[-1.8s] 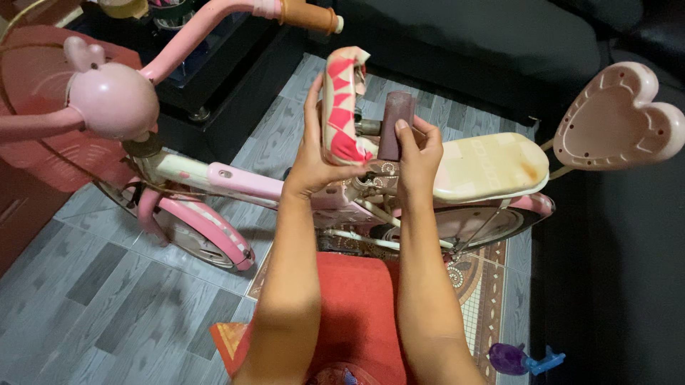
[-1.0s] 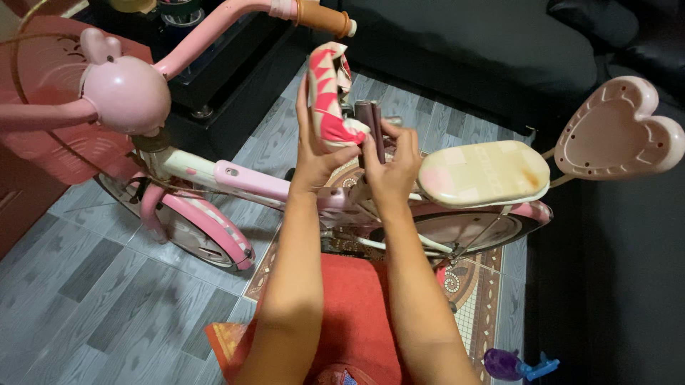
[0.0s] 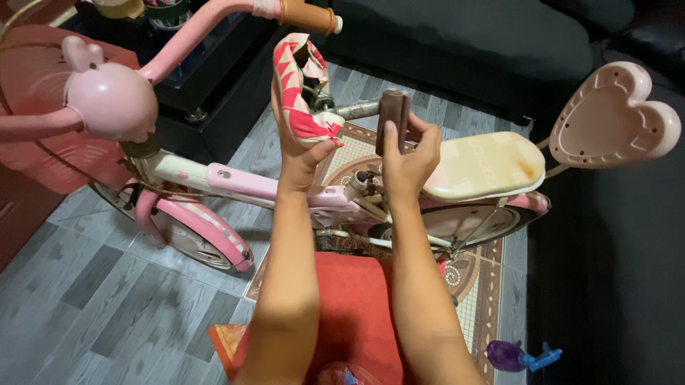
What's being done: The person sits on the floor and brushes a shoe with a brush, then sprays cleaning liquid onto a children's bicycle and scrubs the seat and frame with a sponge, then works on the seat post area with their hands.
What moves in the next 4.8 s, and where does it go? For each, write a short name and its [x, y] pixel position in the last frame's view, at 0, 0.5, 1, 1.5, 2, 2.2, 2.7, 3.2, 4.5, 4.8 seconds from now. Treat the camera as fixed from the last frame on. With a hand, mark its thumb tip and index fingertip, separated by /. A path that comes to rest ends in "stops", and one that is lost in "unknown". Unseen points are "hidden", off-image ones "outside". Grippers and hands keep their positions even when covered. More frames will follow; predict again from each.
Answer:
pink and cream bicycle saddle with seat post: [303, 92] [310, 94] [315, 95] [312, 94] [307, 94] [315, 95] [310, 92] [299, 90] [309, 88] [321, 97]
rolled brown sandpaper: [392, 121] [373, 123] [359, 128] [365, 126] [380, 124] [359, 127] [359, 129] [367, 125] [385, 121] [365, 130]
left hand: [339, 146]/[283, 73] [345, 151]/[288, 75] [352, 150]/[293, 72] [340, 151]/[292, 73] [342, 147]/[284, 70] [346, 148]/[291, 75] [332, 144]/[289, 77] [319, 134]/[289, 90] [333, 147]/[289, 80] [349, 156]/[298, 75]
right hand: [387, 124]/[405, 117] [370, 128]/[389, 118] [358, 135]/[377, 123] [363, 133]/[379, 122] [377, 126]/[395, 118] [358, 134]/[376, 123] [358, 136]/[376, 125] [364, 132]/[383, 120] [382, 124]/[402, 119] [363, 135]/[379, 124]

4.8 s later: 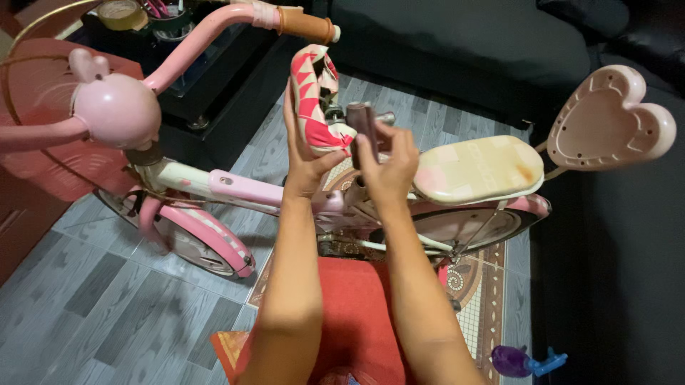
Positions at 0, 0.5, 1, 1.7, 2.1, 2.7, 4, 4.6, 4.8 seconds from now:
pink and cream bicycle saddle with seat post: [318, 101] [321, 98] [324, 98] [318, 96] [318, 98] [310, 94] [298, 96] [312, 99] [332, 111]
rolled brown sandpaper: [362, 133] [374, 127] [387, 126] [362, 128] [366, 128] [367, 125] [371, 127] [400, 120] [372, 123]
left hand: [346, 158]/[296, 80] [350, 156]/[296, 77] [355, 156]/[298, 76] [351, 152]/[298, 75] [349, 153]/[294, 76] [332, 152]/[293, 82] [303, 141]/[287, 98] [348, 159]/[286, 85] [367, 172]/[299, 73]
right hand: [360, 138]/[376, 127] [373, 132]/[389, 123] [384, 127]/[402, 122] [360, 135]/[378, 126] [363, 134]/[381, 124] [365, 131]/[384, 122] [366, 132]/[387, 124] [397, 122]/[417, 117] [371, 131]/[387, 120]

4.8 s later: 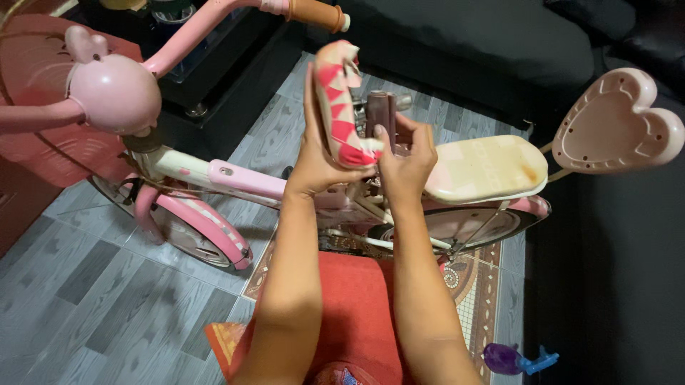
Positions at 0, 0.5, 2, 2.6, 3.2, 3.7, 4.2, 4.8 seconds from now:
pink and cream bicycle saddle with seat post: [342, 107] [364, 120] [308, 103] [304, 112] [312, 115] [313, 116] [312, 114] [306, 110]
rolled brown sandpaper: [381, 121] [394, 121] [388, 121] [354, 129] [380, 119] [382, 116] [388, 115] [359, 123]
left hand: [376, 171]/[310, 67] [380, 186]/[338, 75] [303, 110]/[291, 86] [272, 98]/[303, 88] [274, 96]/[317, 91] [272, 98]/[317, 91] [271, 99]/[315, 87] [262, 99]/[313, 84]
right hand: [380, 129]/[397, 118] [390, 129]/[402, 118] [383, 128]/[402, 117] [349, 141]/[366, 127] [377, 130]/[395, 119] [379, 129]/[397, 116] [386, 126]/[400, 115] [362, 138]/[372, 125]

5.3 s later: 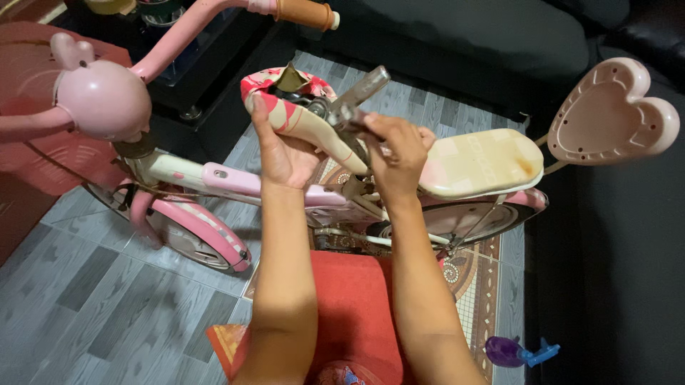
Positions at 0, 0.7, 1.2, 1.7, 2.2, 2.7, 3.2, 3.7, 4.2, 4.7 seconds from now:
pink and cream bicycle saddle with seat post: [298, 108] [326, 107] [346, 147] [347, 134] [347, 118] [363, 114] [361, 111] [356, 108] [389, 137] [565, 233]
rolled brown sandpaper: [358, 124] [577, 221] [482, 334] [448, 325] stops
green and grey cleaning cloth: hidden hidden [438, 359] [415, 362] [485, 265] [407, 135] [409, 148] [474, 187] [451, 202] [587, 309]
left hand: [251, 104]/[298, 82] [271, 129]/[318, 96] [295, 142]/[336, 124] unknown
right hand: [363, 134]/[369, 124] [572, 231]/[585, 227] [491, 327]/[498, 343] [418, 336]/[460, 346] [484, 275]/[512, 257] [402, 129]/[415, 113] [388, 156]/[408, 127] [508, 162]/[512, 144] [423, 198]/[455, 161] [562, 293]/[600, 278]

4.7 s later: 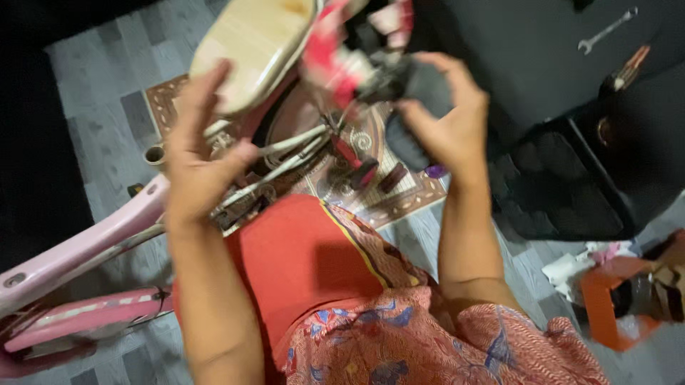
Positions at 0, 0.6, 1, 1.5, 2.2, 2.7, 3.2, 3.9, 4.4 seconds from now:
pink and cream bicycle saddle with seat post: [353, 48] [385, 144] [382, 161] [342, 175] stops
green and grey cleaning cloth: [420, 107] [392, 136] [389, 144] [311, 52] [227, 22] [225, 48] [187, 134] [174, 144] [124, 115]
left hand: [254, 150]/[216, 74] [130, 149]/[89, 129] [163, 145]/[134, 125] [182, 144]/[149, 122] [200, 175]/[144, 129] [183, 216]/[153, 204] [183, 215]/[161, 179] [182, 196]/[113, 126] [111, 119]/[105, 118]
right hand: [402, 106]/[416, 63] [398, 144]/[408, 132] [395, 142]/[408, 129] [305, 45]/[332, 11] [220, 17]/outside [227, 36]/[222, 9] [169, 143]/[152, 126] [190, 102]/[176, 89] [194, 63]/outside

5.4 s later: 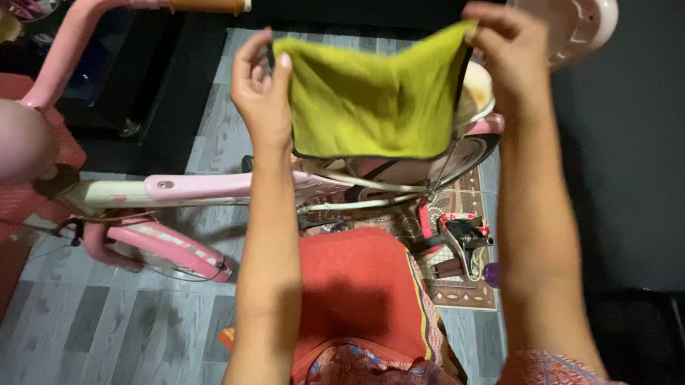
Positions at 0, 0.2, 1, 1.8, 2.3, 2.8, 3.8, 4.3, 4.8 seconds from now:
green and grey cleaning cloth: [372, 98] [384, 34] [404, 89] [416, 109] [416, 118] [419, 110] [374, 106] [348, 149] [352, 144]
left hand: [286, 60]/[266, 39] [295, 43]/[276, 11] [331, 100]/[321, 85] [339, 105]/[342, 87] [356, 141]/[345, 125] [359, 130]/[352, 110] [353, 101]/[346, 86] [321, 166]/[314, 126] [286, 195]/[280, 163]
right hand: [475, 34]/[470, 16] [537, 6]/outside [493, 60]/[500, 38] [487, 60]/[500, 37] [475, 84]/[482, 50] [486, 57]/[499, 36] [371, 141]/[370, 113] [363, 180]/[341, 150] [363, 159]/[347, 140]

